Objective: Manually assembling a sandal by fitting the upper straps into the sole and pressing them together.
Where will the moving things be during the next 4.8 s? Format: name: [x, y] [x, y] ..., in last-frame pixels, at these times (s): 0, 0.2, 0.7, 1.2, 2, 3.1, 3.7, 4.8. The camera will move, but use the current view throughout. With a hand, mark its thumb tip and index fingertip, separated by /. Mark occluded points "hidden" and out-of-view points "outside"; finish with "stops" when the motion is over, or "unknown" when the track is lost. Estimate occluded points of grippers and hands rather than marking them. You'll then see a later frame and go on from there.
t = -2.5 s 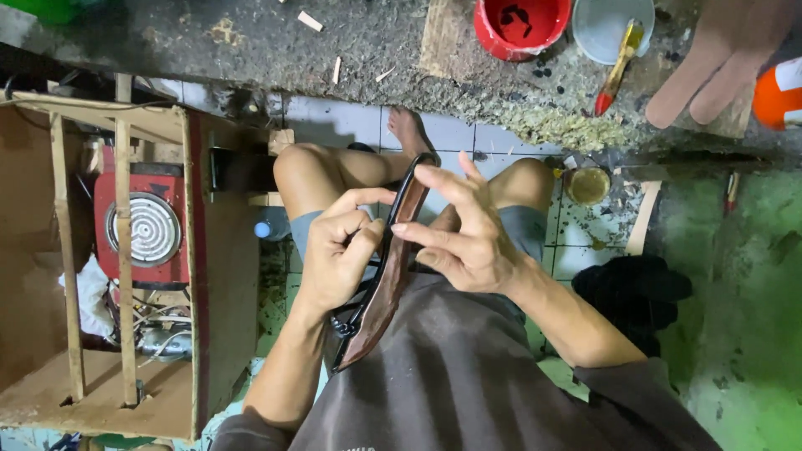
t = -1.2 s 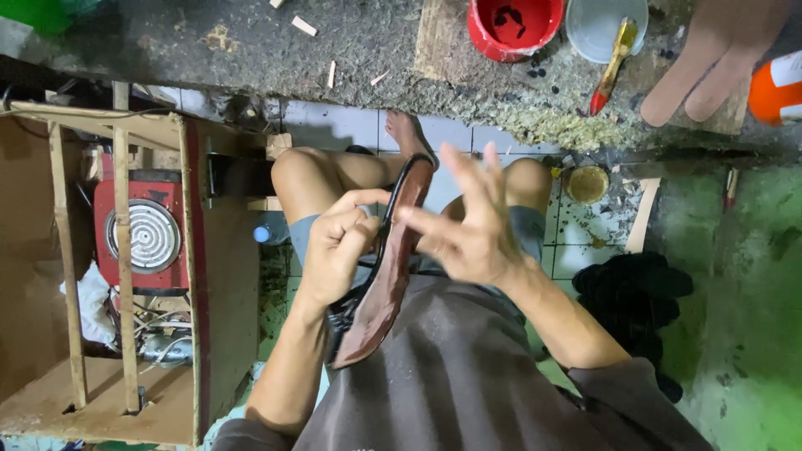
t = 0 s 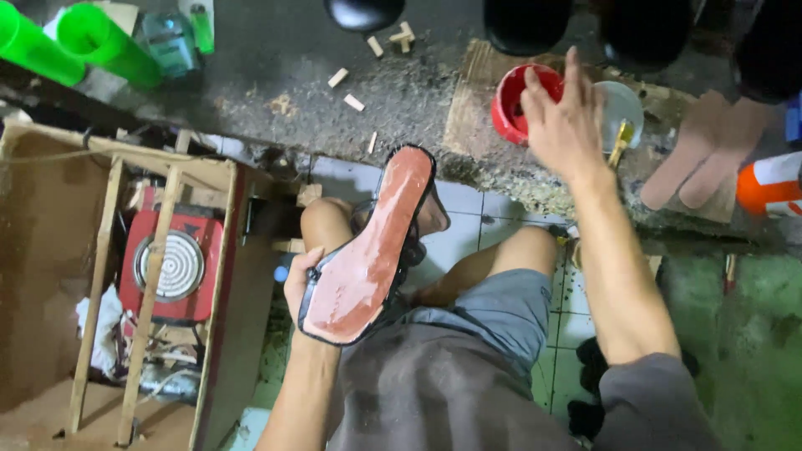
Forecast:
black strappy sandal with brown underside: [373, 248] [372, 250] [395, 277] [408, 287] [404, 274] [412, 268] [422, 279] [424, 246]
left hand: [322, 252]/[330, 273] [319, 268]/[364, 231] [352, 301]/[377, 288] [364, 313]/[375, 332] [360, 288]/[392, 281] [372, 290]/[389, 310] [393, 301]/[385, 329] [369, 267]/[406, 295]
right hand: [524, 93]/[529, 67] [554, 93]/[530, 93] [434, 310]/[416, 272] [433, 281]/[427, 249] [441, 302]/[422, 270] [432, 317]/[414, 283] [451, 299]/[432, 266] [441, 316]/[422, 279]

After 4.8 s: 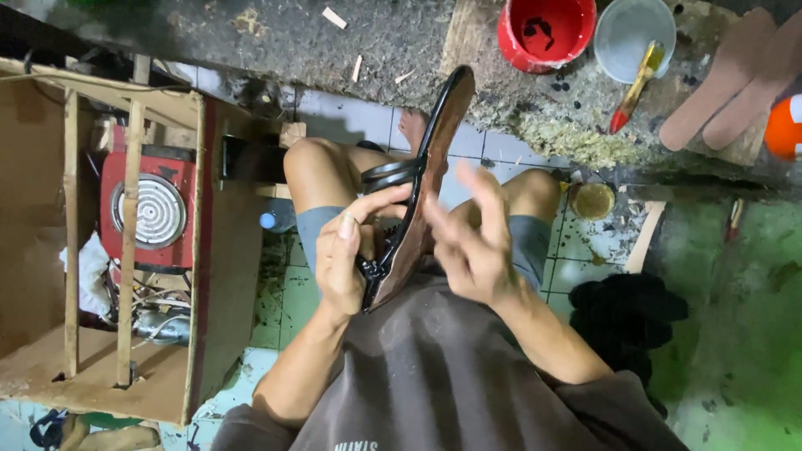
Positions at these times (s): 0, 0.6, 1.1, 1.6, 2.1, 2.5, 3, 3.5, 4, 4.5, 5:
black strappy sandal with brown underside: [416, 194] [417, 183] [413, 182] [413, 180] [421, 182] [420, 181] [414, 184] [419, 211] [401, 197] [391, 185] [421, 188]
left hand: [353, 217]/[396, 248] [342, 206]/[375, 263] [353, 196]/[410, 175] [356, 205]/[403, 188] [365, 207]/[410, 177] [362, 207]/[405, 166] [359, 212]/[403, 173] [350, 222]/[415, 208] [348, 233]/[395, 192] [351, 257]/[363, 276] [388, 255]/[392, 276]
right hand: [434, 270]/[414, 231] [440, 218]/[432, 181] [402, 281]/[391, 240] [434, 258]/[402, 238] [437, 284]/[399, 258] [435, 288]/[403, 253] [442, 259]/[409, 249] [443, 251]/[421, 215] [426, 320]/[404, 275] [455, 221]/[494, 162] [412, 298]/[442, 245]

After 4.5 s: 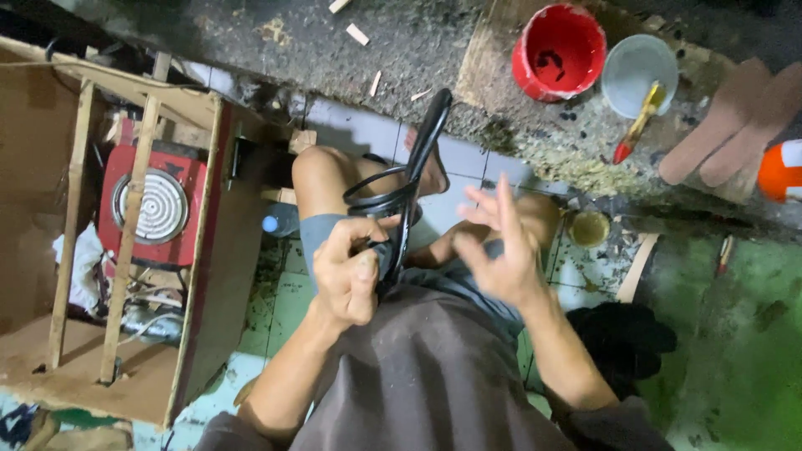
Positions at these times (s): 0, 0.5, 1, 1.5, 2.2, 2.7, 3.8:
black strappy sandal with brown underside: [406, 194] [434, 199] [419, 183] [413, 167] [421, 175] [421, 176] [434, 200]
left hand: [363, 262]/[371, 282] [400, 262]/[399, 284] [357, 234]/[389, 228] [366, 215]/[367, 185] [395, 218]/[377, 222] [393, 214]/[376, 225] [408, 229]/[400, 234]
right hand: [461, 235]/[504, 180] [418, 307]/[455, 255] [481, 171]/[519, 122] [558, 44]/[558, 19] [425, 262]/[413, 212] [426, 288]/[406, 241] [442, 301]/[411, 255]

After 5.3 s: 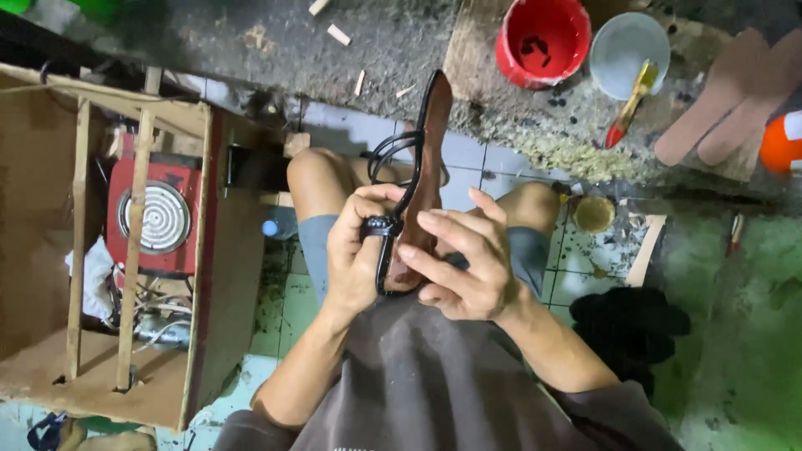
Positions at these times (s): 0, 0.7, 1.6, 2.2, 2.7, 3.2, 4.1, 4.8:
black strappy sandal with brown underside: [415, 190] [432, 198] [427, 196] [414, 198] [386, 200] [408, 185] [416, 214] [416, 227]
left hand: [379, 225]/[385, 231] [391, 228]/[395, 250] [387, 225]/[395, 242] [381, 218]/[379, 224] [352, 224]/[351, 211] [378, 220]/[379, 213] [382, 223]/[393, 213] [387, 225]/[400, 212]
right hand: [421, 302]/[399, 257] [432, 297]/[409, 253] [417, 293]/[405, 256] [413, 291]/[398, 246] [553, 27]/[527, 39] [415, 287]/[389, 231] [425, 283]/[401, 236] [413, 293]/[390, 248]

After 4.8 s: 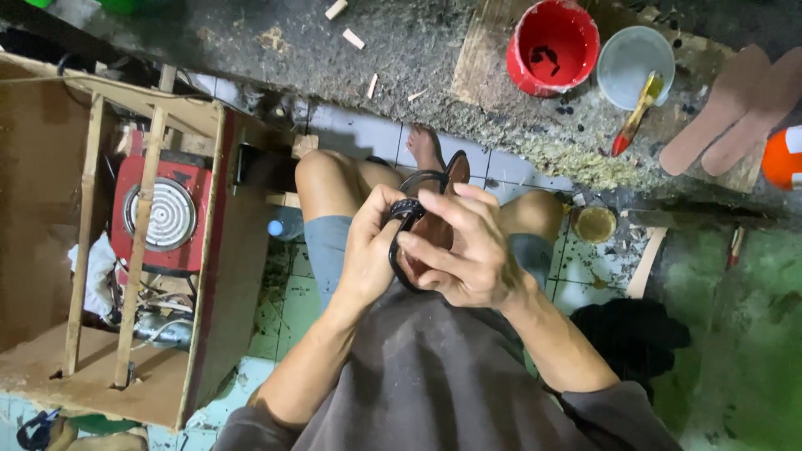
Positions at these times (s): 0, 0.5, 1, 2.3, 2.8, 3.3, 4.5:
black strappy sandal with brown underside: [425, 228] [423, 237] [405, 214] [421, 254] [426, 252] [437, 251] [445, 266]
left hand: [396, 225]/[410, 212] [404, 222]/[418, 212] [368, 197]/[372, 173] [419, 211]/[439, 203] [421, 207]/[436, 204] [430, 182]/[436, 193] [436, 183]/[438, 172]
right hand: [423, 290]/[401, 245] [411, 295]/[390, 250] [552, 34]/[555, 23] [422, 273]/[404, 228] [429, 287]/[404, 244] [430, 275]/[406, 232] [435, 262]/[396, 211]

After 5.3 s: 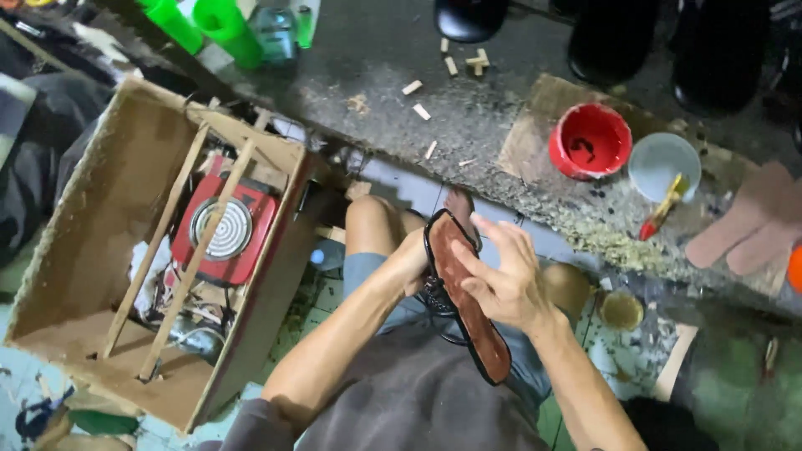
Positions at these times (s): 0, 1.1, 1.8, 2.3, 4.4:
black strappy sandal with brown underside: [464, 294] [450, 229] [455, 271] [442, 325] outside
left hand: [453, 226]/[450, 202] [430, 251]/[404, 246] [432, 290]/[415, 285] [445, 310]/[442, 304] outside
right hand: [462, 287]/[451, 246] [482, 266]/[505, 221] [460, 316]/[485, 278] [448, 383]/[431, 330] outside

